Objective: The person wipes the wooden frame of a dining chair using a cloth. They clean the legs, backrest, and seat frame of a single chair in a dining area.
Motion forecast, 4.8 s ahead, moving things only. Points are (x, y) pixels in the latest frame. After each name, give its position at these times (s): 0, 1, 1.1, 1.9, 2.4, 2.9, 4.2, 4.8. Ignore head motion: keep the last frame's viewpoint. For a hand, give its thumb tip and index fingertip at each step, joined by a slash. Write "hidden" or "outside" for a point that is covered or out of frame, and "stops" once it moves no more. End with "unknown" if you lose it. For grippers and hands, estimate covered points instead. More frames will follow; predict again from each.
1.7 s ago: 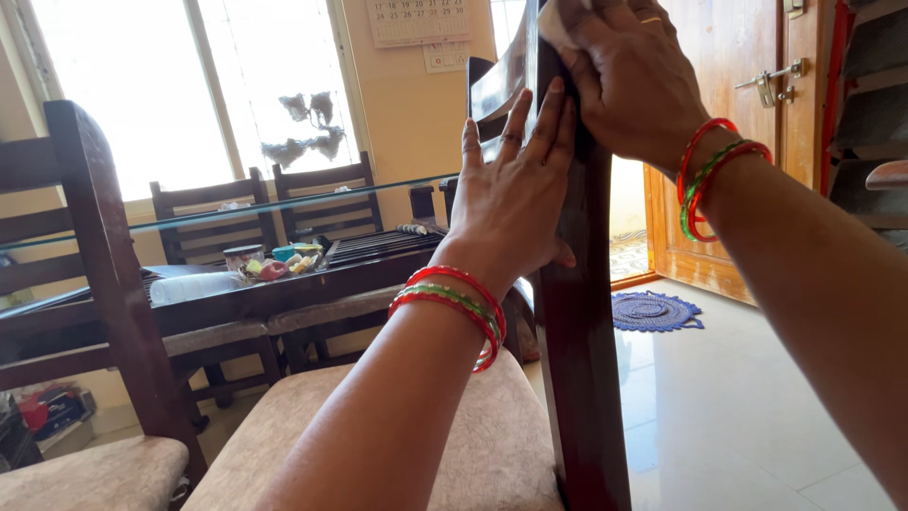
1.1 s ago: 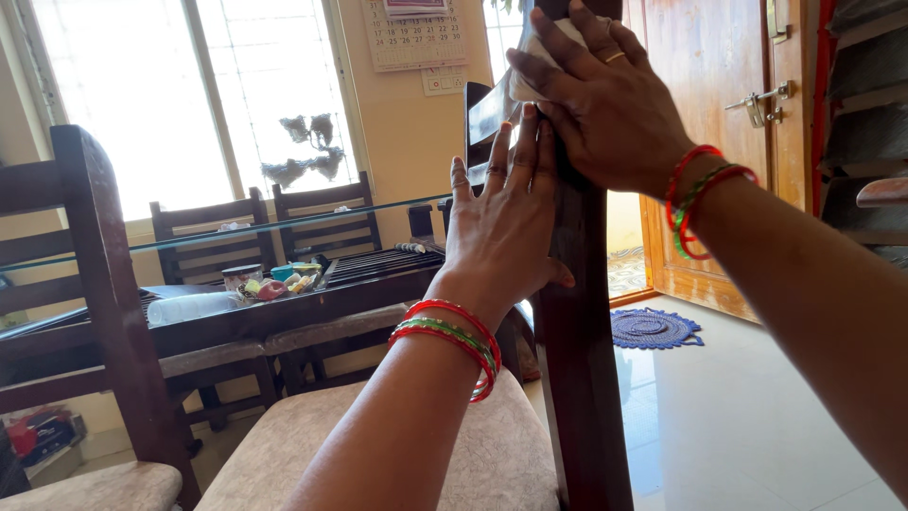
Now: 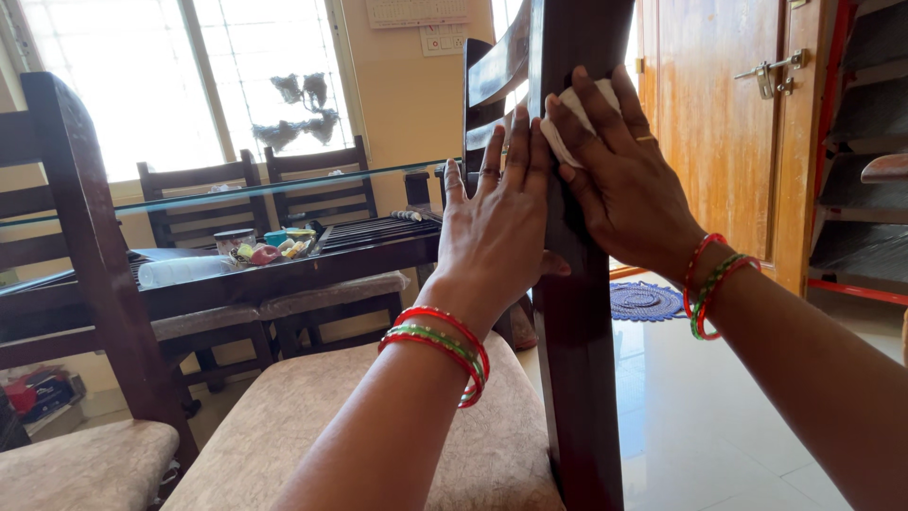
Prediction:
small white cloth: (582, 119) (571, 177) (571, 191) (573, 272) (587, 341) (589, 394) outside outside
left hand: (567, 275)/(534, 122) (567, 333)/(516, 226) (567, 338)/(517, 231) (594, 443)/(528, 336) (609, 505)/(539, 395) outside/(545, 443) outside outside
right hand: (565, 165)/(553, 103) (560, 218)/(553, 155) (557, 229)/(552, 168) (566, 311)/(552, 253) (577, 379)/(569, 326) (582, 437)/(570, 385) outside outside

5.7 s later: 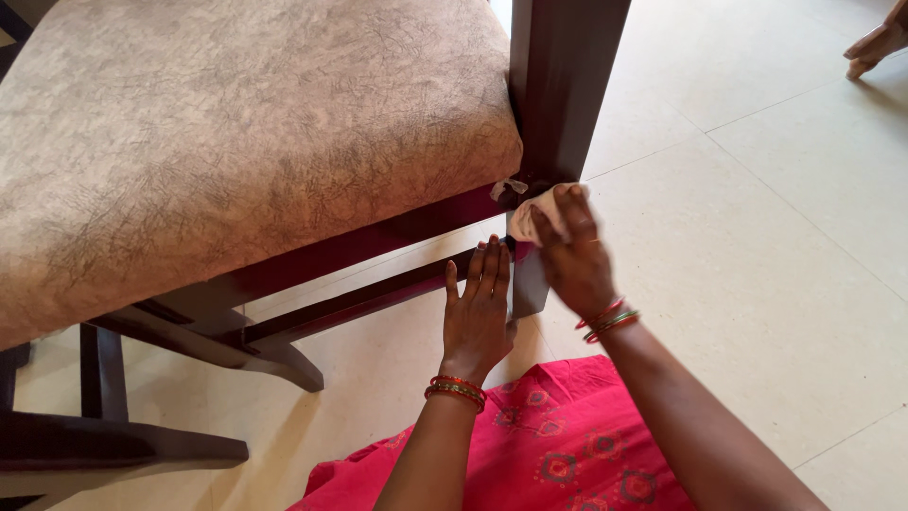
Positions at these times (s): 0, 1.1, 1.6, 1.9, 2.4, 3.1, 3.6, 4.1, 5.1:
small white cloth: (542, 214) (538, 278) (537, 288) (538, 292) (527, 302) (527, 267) (535, 264) (548, 152) (525, 66)
left hand: (510, 321)/(502, 247) (507, 318)/(514, 251) (498, 310)/(513, 255) (495, 337)/(508, 286) (488, 357)/(500, 302) (496, 342)/(501, 289) (475, 316)/(460, 260) (475, 326)/(448, 262) (461, 155)/(427, 64)
right hand: (545, 243)/(536, 213) (519, 322)/(514, 280) (526, 335)/(513, 289) (526, 341)/(516, 292) (530, 344)/(511, 302) (513, 306)/(519, 266) (509, 299)/(538, 251) (513, 197)/(534, 141) (517, 144)/(490, 65)

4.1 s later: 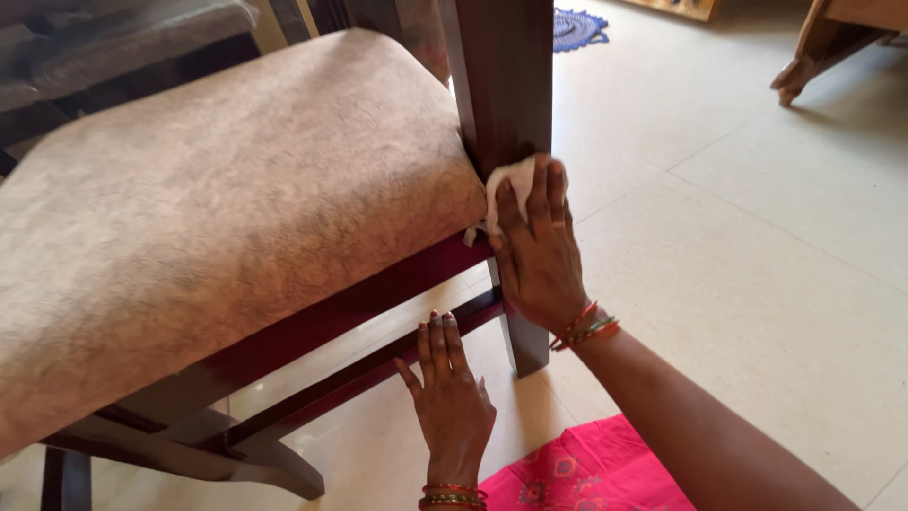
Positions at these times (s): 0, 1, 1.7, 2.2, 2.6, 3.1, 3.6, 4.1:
small white cloth: (521, 190) (484, 114) outside (528, 14) (538, 28) (396, 139) (171, 321) outside
dark wooden dining chair with beige seat: (298, 206) (298, 206) (298, 206) (243, 209) (240, 195) (242, 171) (266, 165) (231, 162)
left hand: (483, 378)/(446, 315) (439, 193)/(398, 120) (433, 188)/(393, 148) (415, 174)/(395, 153) (395, 195)/(386, 162) (263, 253)/(274, 209) (74, 246)/(105, 229) (122, 243)/outside
right hand: (497, 237)/(506, 182) (490, 182)/(453, 116) (445, 51)/outside outside/(484, 44) outside/(481, 63) (279, 142)/(352, 157) (85, 376)/(169, 307) (274, 3)/outside

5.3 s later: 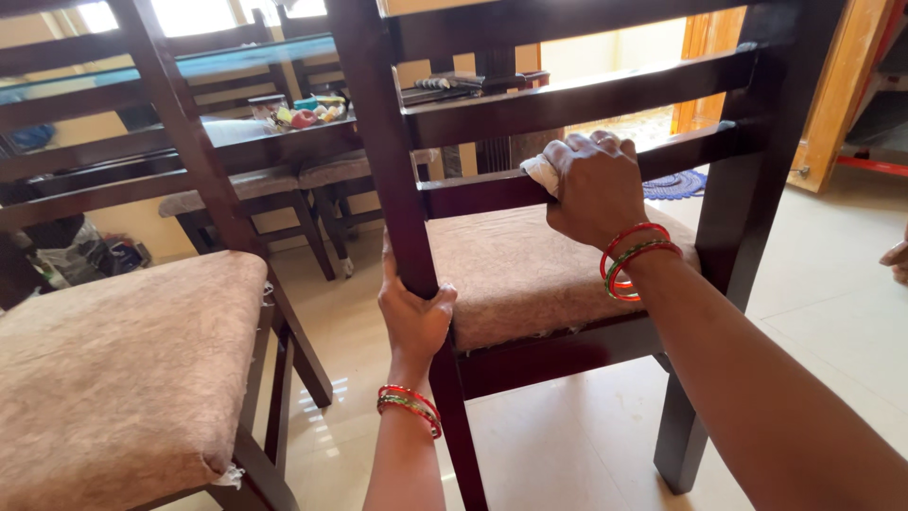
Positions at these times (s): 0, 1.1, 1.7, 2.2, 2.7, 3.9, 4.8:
small white cloth: (545, 170) (534, 171) (648, 151) (668, 139) (670, 141) (683, 248) (498, 279)
dark wooden dining chair with beige seat: (532, 263) (536, 255) (549, 252) stops
left hand: (448, 288)/(396, 227) (447, 310)/(400, 263) (545, 188)/(534, 160) (560, 172)/(558, 154) (560, 169)/(557, 158) (561, 172)/(543, 147) (495, 288)/(488, 272)
right hand: (558, 198)/(555, 162) (529, 192)/(532, 168) (630, 154)/(635, 142) (650, 148)/(648, 131) (670, 129)/(674, 133) (695, 248)/(682, 229) (500, 286)/(503, 268)

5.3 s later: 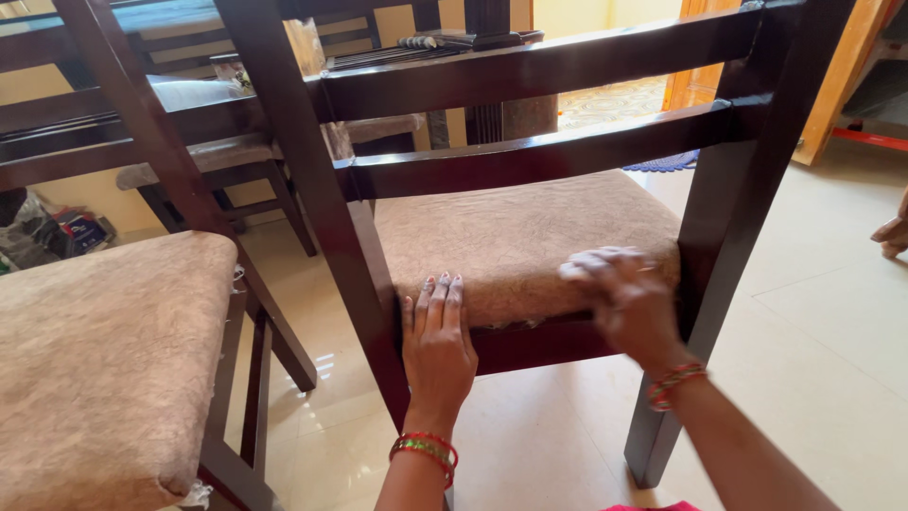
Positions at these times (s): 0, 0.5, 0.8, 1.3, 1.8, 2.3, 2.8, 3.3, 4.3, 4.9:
small white cloth: (593, 265) (504, 281) (404, 233) (396, 336) (306, 215) (411, 433) (435, 351) (395, 340) (431, 346) (631, 312)
left hand: (460, 310)/(456, 281) (382, 346)/(352, 303) (367, 355)/(354, 306) (370, 370)/(361, 315) (340, 386)/(334, 326) (326, 403)/(314, 344) (383, 404)/(366, 351) (363, 432)/(354, 382) (393, 436)/(386, 385) (463, 392)/(463, 339)
right hand: (586, 283)/(577, 261) (509, 306)/(491, 276) (397, 232)/(395, 219) (414, 340)/(384, 320) (331, 251)/(275, 221) (423, 440)/(409, 427) (442, 386)/(427, 372) (394, 377)/(358, 359) (442, 365)/(419, 347) (638, 331)/(626, 306)

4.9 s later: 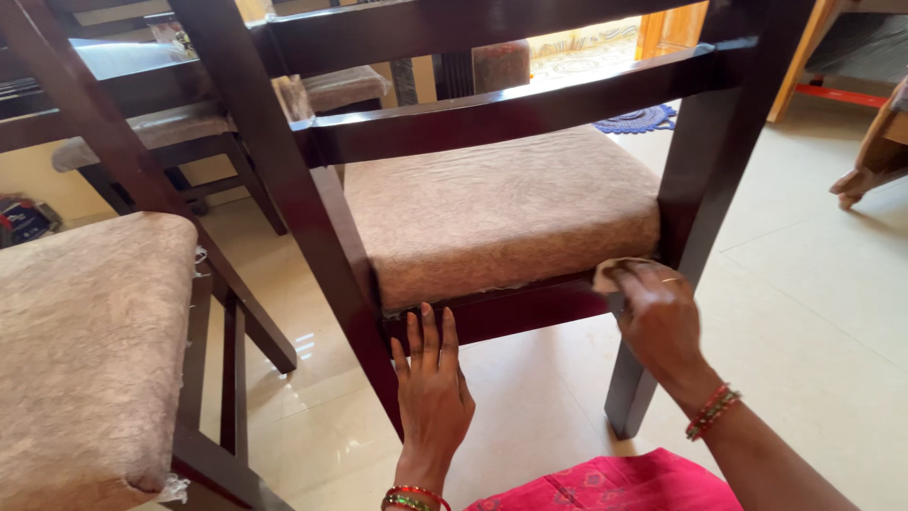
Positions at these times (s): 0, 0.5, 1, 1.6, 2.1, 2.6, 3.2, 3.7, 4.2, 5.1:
small white cloth: (616, 275) (631, 270) (634, 286) (654, 262) (719, 130) (674, 209) (708, 161) outside (682, 186) hidden
left hand: (448, 367)/(444, 313) (454, 355)/(454, 303) (482, 336)/(472, 293) (539, 299)/(532, 243) (596, 269)/(568, 208) (639, 217)/(611, 155) (627, 217)/(602, 161) (630, 229)/(604, 173) (618, 186)/(605, 114) (459, 103)/(457, 97)
right hand: (624, 294)/(610, 269) (649, 286)/(631, 262) (660, 292)/(641, 273) (675, 296)/(652, 255) (757, 179)/(729, 138) (668, 246)/(665, 206) (677, 199)/(670, 168) (795, 14)/(755, 3) (690, 218)/(673, 178) (475, 118)/(479, 78)

